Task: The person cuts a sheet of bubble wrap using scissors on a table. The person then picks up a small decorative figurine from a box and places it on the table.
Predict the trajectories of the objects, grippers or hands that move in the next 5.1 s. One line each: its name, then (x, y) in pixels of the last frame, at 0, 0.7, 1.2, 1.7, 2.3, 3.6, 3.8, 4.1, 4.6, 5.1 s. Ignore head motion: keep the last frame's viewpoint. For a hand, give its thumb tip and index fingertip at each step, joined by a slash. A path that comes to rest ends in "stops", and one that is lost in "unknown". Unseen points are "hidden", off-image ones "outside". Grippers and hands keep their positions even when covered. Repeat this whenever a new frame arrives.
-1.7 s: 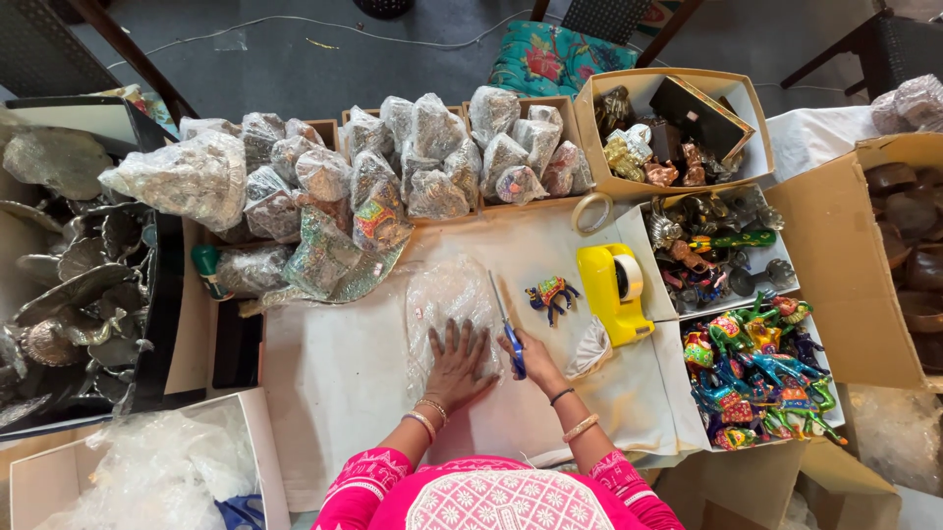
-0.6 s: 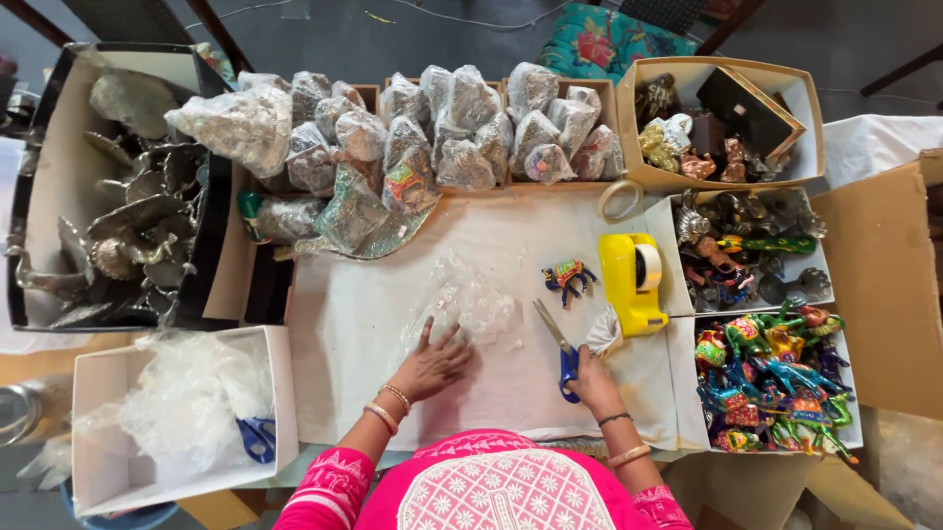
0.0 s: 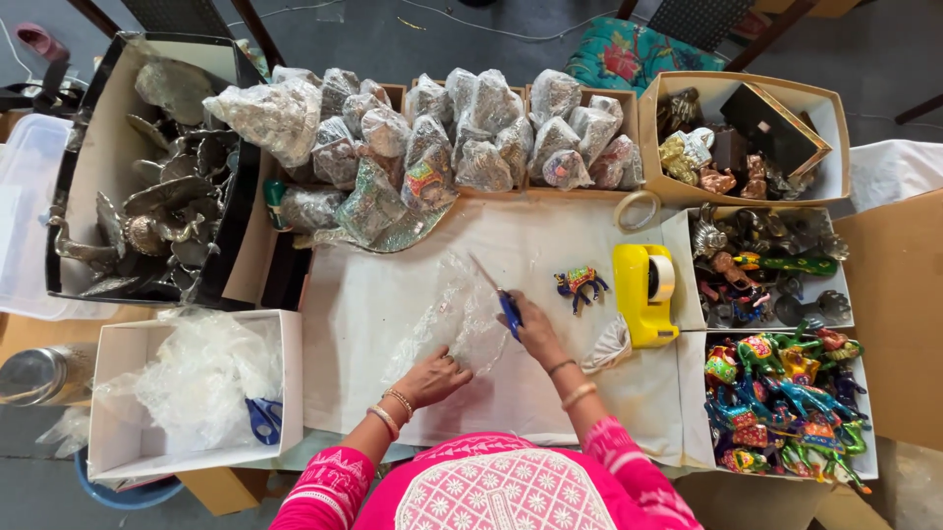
clear bubble wrap sheet: (449, 321) (459, 309) (460, 306) (454, 302) (451, 305) (460, 298) (460, 300) (457, 298) stops
blue-handled scissors: (501, 297) (543, 303) (544, 329) (534, 321) (566, 318) stops
left hand: (456, 378)/(458, 378) (467, 344)/(453, 316) (447, 329)/(454, 295) (490, 336)/(494, 327) (491, 323)/(487, 327) (491, 325)/(492, 311) (494, 336)/(502, 307) (492, 322)/(489, 298) stops
right hand: (500, 316)/(509, 293) (534, 317)/(548, 305) (545, 351)/(558, 332) (533, 347)/(551, 328) (508, 338)/(517, 316) (536, 316)/(538, 308) (505, 356)/(512, 337) (533, 337)/(533, 331) (539, 258)/(534, 245) (533, 212)/(526, 204)

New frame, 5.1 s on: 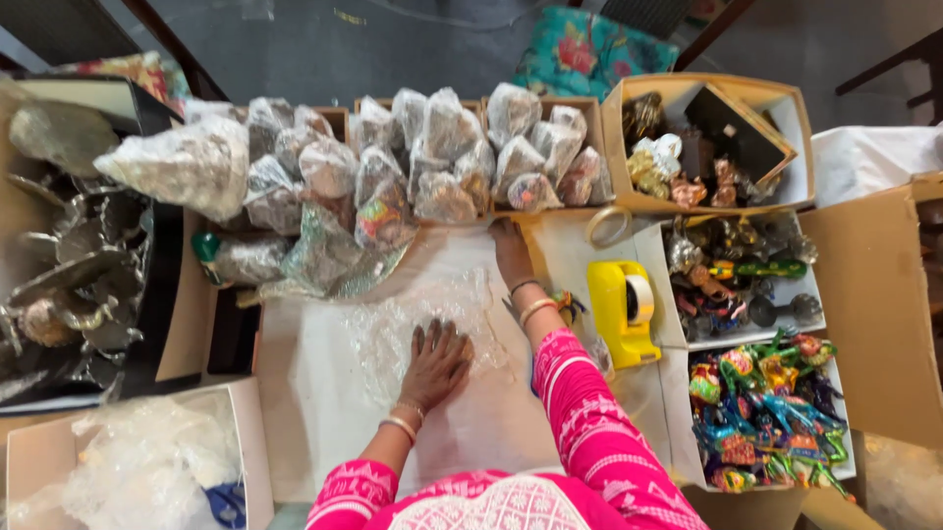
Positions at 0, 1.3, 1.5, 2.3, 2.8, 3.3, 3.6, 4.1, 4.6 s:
blue-handled scissors: (542, 354) (542, 354) (542, 354) (542, 354) (542, 354) (535, 343) (534, 352) (532, 432) (515, 407)
left hand: (466, 364)/(462, 334) (464, 357)/(463, 329) (465, 359)/(462, 330) (464, 358)/(462, 332) (465, 365)/(470, 339) (461, 373)/(464, 346) (465, 365)/(472, 351) (478, 386)/(493, 358) (480, 395)/(486, 359)
right hand: (496, 236)/(489, 228) (688, 381)/(692, 374) (694, 360)/(691, 353) (696, 350)/(693, 328) (622, 357)/(619, 350) (537, 377)/(549, 347) (538, 378)/(542, 352) (530, 451)/(531, 436) (504, 433)/(525, 413)

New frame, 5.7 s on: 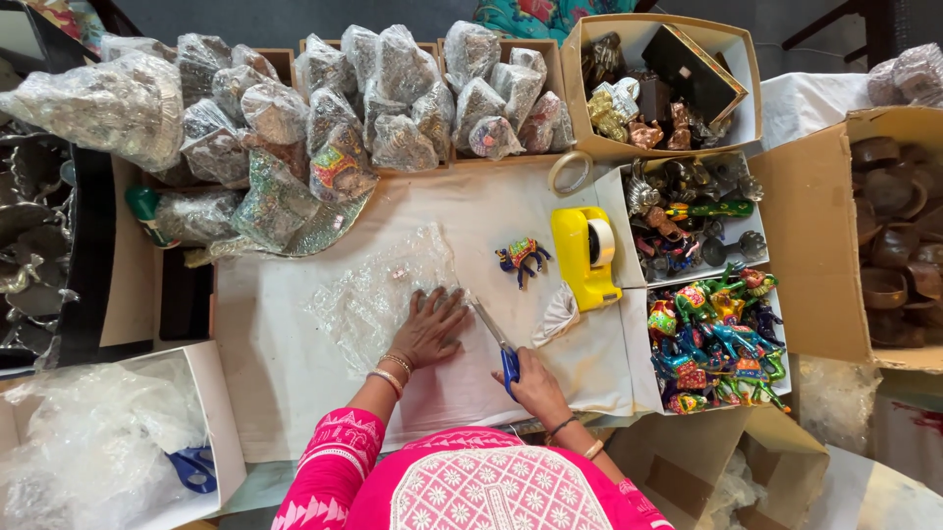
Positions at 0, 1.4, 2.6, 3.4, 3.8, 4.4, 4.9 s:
blue-handled scissors: (502, 346) (491, 339) (504, 347) (474, 303) (472, 301) (462, 291) (457, 280)
left hand: (458, 347)/(464, 306) (458, 344)/(461, 303) (458, 344)/(462, 303) (455, 333)/(451, 312) (434, 317)/(448, 300) (439, 299)/(438, 273) (439, 302)/(438, 275)
right hand: (495, 372)/(517, 359) (484, 360)/(505, 352) (496, 364)/(514, 367) (466, 321)/(484, 322) (467, 323)/(483, 323) (456, 310)/(475, 309) (452, 300)/(473, 298)

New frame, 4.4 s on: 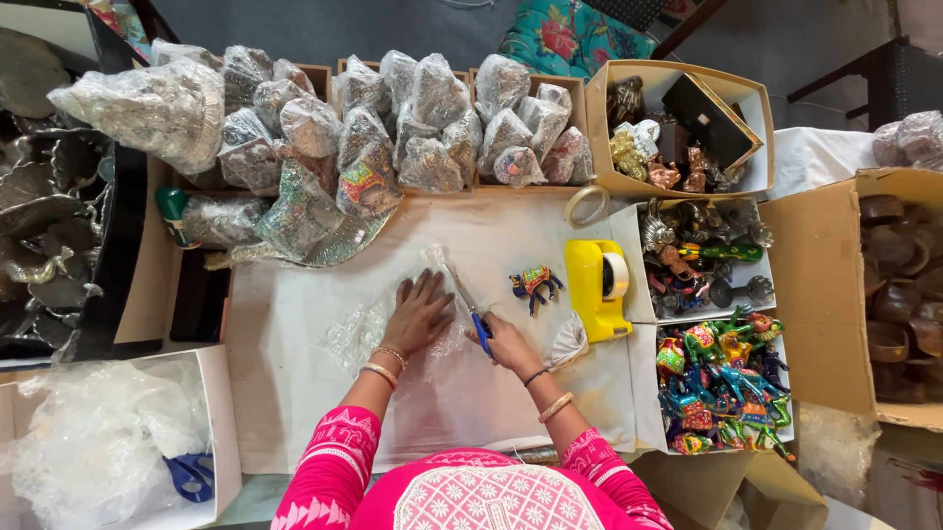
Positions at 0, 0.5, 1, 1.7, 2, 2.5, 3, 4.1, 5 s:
blue-handled scissors: (473, 314) (465, 301) (462, 296) (468, 308) (465, 305) (459, 293) (461, 292) (477, 273) (510, 358)
left hand: (450, 320)/(451, 294) (450, 323)/(451, 295) (449, 322)/(450, 295) (448, 322)/(448, 295) (448, 321)/(448, 294) (447, 321)/(448, 295) (447, 321)/(448, 295) (448, 323)/(448, 294) (431, 309)/(432, 301)
right hand: (466, 332)/(484, 332) (464, 322)/(484, 321) (464, 319)/(485, 312) (470, 332)/(489, 319) (467, 328)/(487, 318) (462, 318)/(485, 311) (463, 315)/(485, 305) (477, 294)/(492, 291) (517, 368)/(498, 368)

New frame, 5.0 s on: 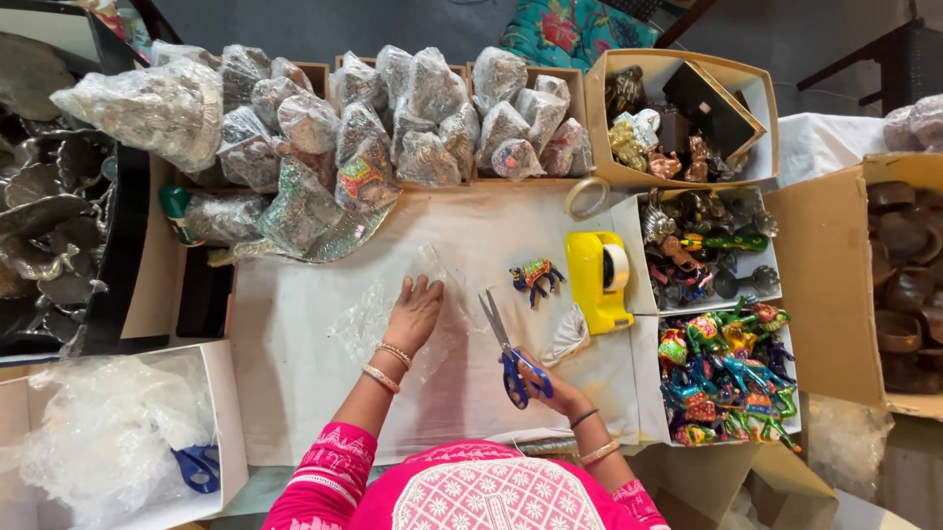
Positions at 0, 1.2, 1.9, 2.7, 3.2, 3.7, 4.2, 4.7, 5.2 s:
clear bubble wrap sheet: (404, 319) (413, 323) (414, 329) (400, 343) (413, 332) (420, 339) (423, 343) (429, 343) (435, 343)
blue-handled scissors: (508, 352) (541, 356) (558, 366) stops
left hand: (434, 305)/(435, 297) (441, 313)/(438, 309) (434, 315)/(428, 317) (446, 331)/(445, 324) (409, 352)/(414, 333) (419, 370)/(426, 349) (403, 377)/(402, 353) (363, 333)/(348, 307) (394, 345)/(398, 332)
right hand: (519, 363)/(501, 363) (542, 386)/(558, 357) (485, 279)/(476, 267) (455, 319)/(456, 317) (661, 332)/(666, 333) (673, 322)/(671, 318) (663, 313)/(665, 304) (667, 311)/(666, 304) (677, 312)/(672, 310)

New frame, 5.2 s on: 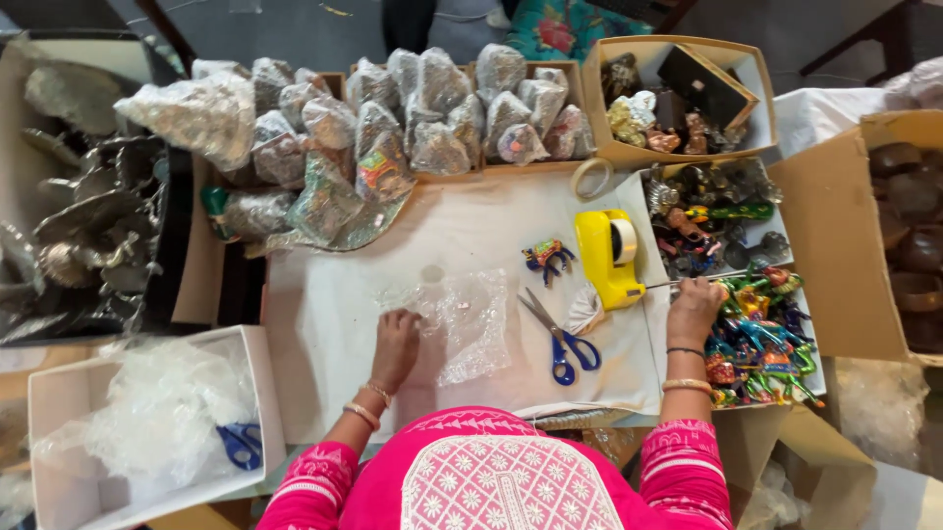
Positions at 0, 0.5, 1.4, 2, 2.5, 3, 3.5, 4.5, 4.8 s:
clear bubble wrap sheet: (449, 325) (451, 325) (451, 316) (467, 305) (463, 291) (428, 294) (460, 299) (465, 284) (465, 283)
left hand: (411, 329)/(414, 316) (438, 346)/(437, 320) (439, 344)/(440, 316) (479, 376)/(481, 334) (457, 303)/(469, 288) (407, 320)/(398, 293) (394, 333)/(378, 309) (463, 305)/(446, 263) (456, 299)/(440, 259)
right hand: (686, 288)/(680, 286) (678, 289)/(680, 283) (600, 295)/(610, 282) (514, 315)/(524, 297) (529, 291)/(526, 278) (484, 311)/(492, 293) (517, 300)/(503, 273) (474, 309)/(490, 270) (473, 311)/(490, 271)

